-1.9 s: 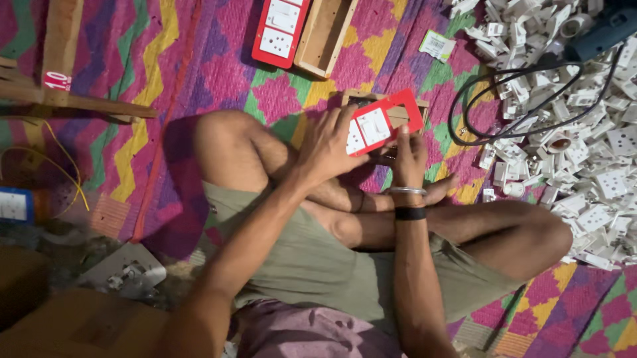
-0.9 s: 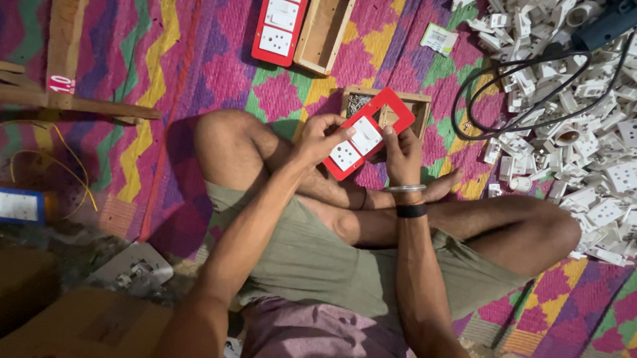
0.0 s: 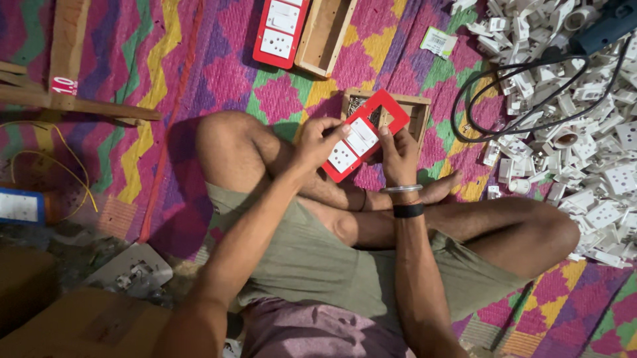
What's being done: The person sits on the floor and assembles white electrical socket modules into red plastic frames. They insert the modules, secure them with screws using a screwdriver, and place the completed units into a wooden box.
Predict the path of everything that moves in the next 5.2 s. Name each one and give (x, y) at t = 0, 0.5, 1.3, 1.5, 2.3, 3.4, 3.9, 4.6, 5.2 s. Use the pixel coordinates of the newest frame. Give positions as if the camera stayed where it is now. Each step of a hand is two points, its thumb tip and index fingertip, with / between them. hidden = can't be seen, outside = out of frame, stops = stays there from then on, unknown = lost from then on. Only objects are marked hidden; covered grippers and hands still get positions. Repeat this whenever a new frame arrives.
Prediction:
red switchboard plate with socket and switch: (362, 136) (364, 137) (356, 106) (361, 93) (375, 119) (374, 120) (365, 108) (364, 107) (372, 109)
left hand: (349, 128)/(350, 128) (349, 129)/(347, 127) (357, 114)/(361, 79) (333, 106)/(353, 98) (345, 124)/(364, 126) (346, 122)/(367, 123) (333, 108)/(358, 107) (331, 107)/(355, 107) (342, 113)/(361, 113)
right hand: (385, 127)/(378, 128) (386, 127)/(380, 129) (398, 136)/(398, 129) (386, 146)/(382, 139) (393, 126)/(391, 125) (392, 120)/(395, 130) (407, 131)/(399, 111) (410, 128)/(398, 130) (387, 149)/(391, 151)

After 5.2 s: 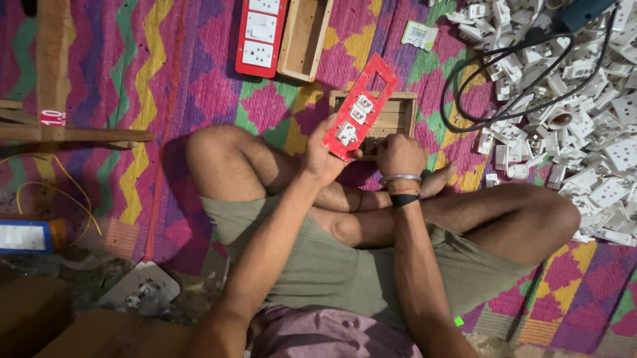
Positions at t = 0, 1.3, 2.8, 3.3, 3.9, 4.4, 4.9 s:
right hand: (382, 146)/(386, 148) (371, 129)/(373, 129) (371, 129)/(373, 126) (369, 131)/(372, 125) (399, 124)/(385, 129) (372, 137)/(359, 125) (363, 137)/(368, 117)

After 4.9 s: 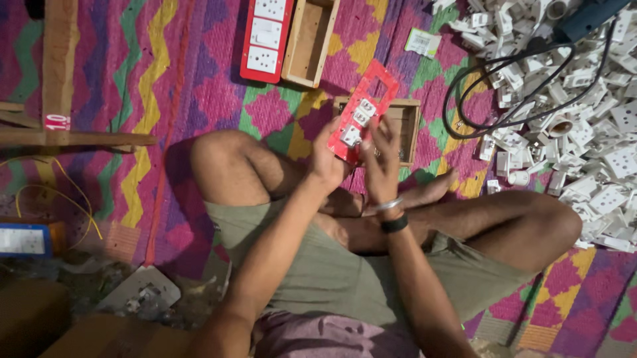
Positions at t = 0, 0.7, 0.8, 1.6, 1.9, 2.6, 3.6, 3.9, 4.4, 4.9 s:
red switchboard plate with socket and switch: (363, 112) (360, 110) (354, 107) (351, 104) (355, 107) (382, 131) (383, 129) (383, 127) (385, 124) (385, 132)
left hand: (334, 117)/(355, 114) (326, 115)/(353, 110) (324, 114)/(350, 108) (322, 111)/(342, 106) (329, 112)/(348, 110) (363, 137)/(378, 119) (368, 139)/(381, 119) stops
right hand: (365, 143)/(370, 123) (370, 147)/(386, 119) (359, 148)/(358, 123) (382, 152)/(382, 139) (379, 144)/(378, 142) (395, 125)/(394, 121) (393, 125)/(396, 123) (387, 125)/(394, 124) (392, 123)/(397, 125) (401, 118)/(403, 122)

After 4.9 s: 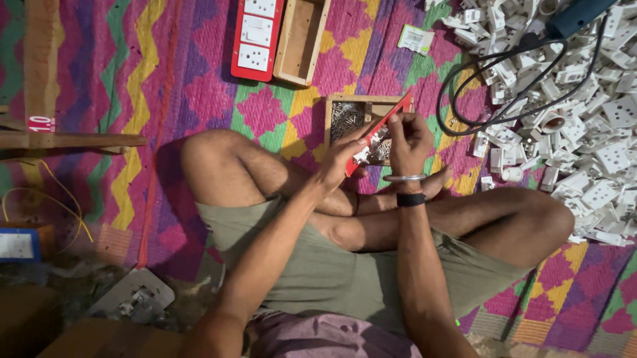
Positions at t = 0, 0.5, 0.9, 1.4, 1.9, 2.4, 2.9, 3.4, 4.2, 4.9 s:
red switchboard plate with socket and switch: (379, 130) (379, 133) (379, 132) (351, 109) (368, 120) (374, 123) (374, 122) (376, 122) (379, 127) (383, 132)
left hand: (362, 140)/(375, 120) (363, 141)/(377, 122) (366, 140)/(379, 120) (325, 114)/(340, 109) (349, 125)/(353, 122) (358, 131)/(364, 128) (358, 130)/(364, 128) (364, 133)/(368, 132) (367, 137)/(369, 136) (378, 161)/(376, 135)
right hand: (394, 115)/(396, 119) (390, 122)/(405, 130) (391, 123)/(408, 128) (374, 147)/(371, 139) (379, 132)/(380, 130) (378, 128)/(378, 125) (376, 127)/(379, 124) (380, 120)/(390, 123) (384, 121)/(400, 124) (409, 115)/(403, 126)

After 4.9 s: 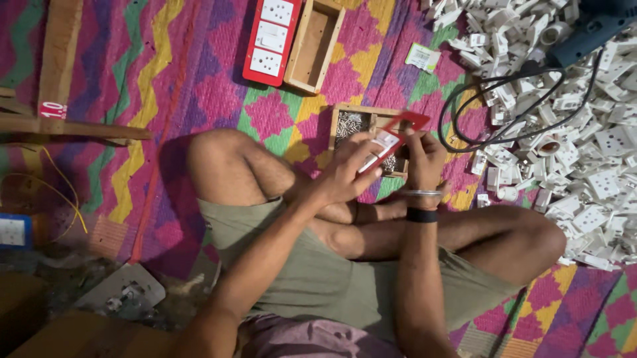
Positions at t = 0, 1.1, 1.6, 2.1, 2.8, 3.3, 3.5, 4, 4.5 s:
red switchboard plate with socket and switch: (385, 143) (341, 129) (359, 133) (336, 116) (346, 122) (351, 127) (351, 127) (353, 125) (357, 125)
white socket module: hidden outside (386, 125) (359, 104) (369, 113) (374, 120) (373, 119) (374, 115) (379, 113)
left hand: (379, 171)/(379, 146) (341, 151)/(329, 103) (351, 153)/(351, 108) (335, 141)/(321, 90) (339, 140)/(338, 96) (344, 150)/(344, 99) (345, 150)/(344, 101) stops
right hand: (411, 129)/(405, 139) outside (392, 133)/(399, 131) (372, 141)/(378, 138) (371, 142)/(378, 148) (387, 136)/(385, 131) (385, 134)/(387, 130) (383, 131)/(386, 128) (386, 127)/(401, 121)

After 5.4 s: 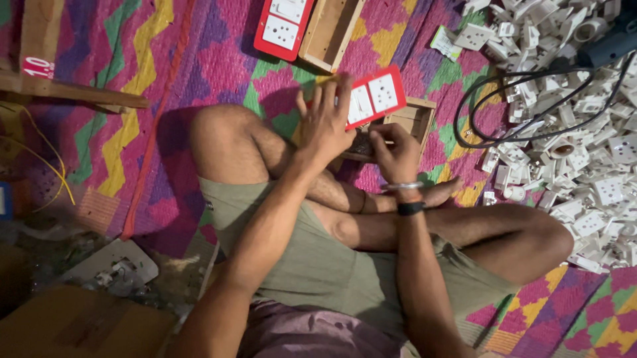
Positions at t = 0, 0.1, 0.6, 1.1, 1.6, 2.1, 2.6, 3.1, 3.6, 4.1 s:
red switchboard plate with socket and switch: (359, 102) (367, 112) (380, 130) (382, 131) (382, 131) (385, 132) (359, 108) (367, 122) stops
white socket module: (383, 92) (393, 106) (404, 128) (404, 129) (405, 127) (403, 117) (377, 82) (388, 101) stops
left hand: (350, 127)/(347, 74) (355, 128)/(363, 84) (359, 145)/(378, 101) (359, 143)/(379, 104) (369, 149)/(379, 102) (373, 158)/(401, 122) (357, 117)/(362, 72) (354, 122)/(373, 120) (357, 122)/(377, 117) (348, 118)/(376, 118)
right hand: (373, 133)/(376, 129) (390, 131)/(393, 128) (417, 124)/(415, 119) (410, 123)/(414, 120) (417, 114)/(425, 109) (438, 116)/(425, 118) (384, 145)/(388, 144) (407, 116)/(406, 115) (402, 112)/(403, 114) (397, 111)/(406, 116)

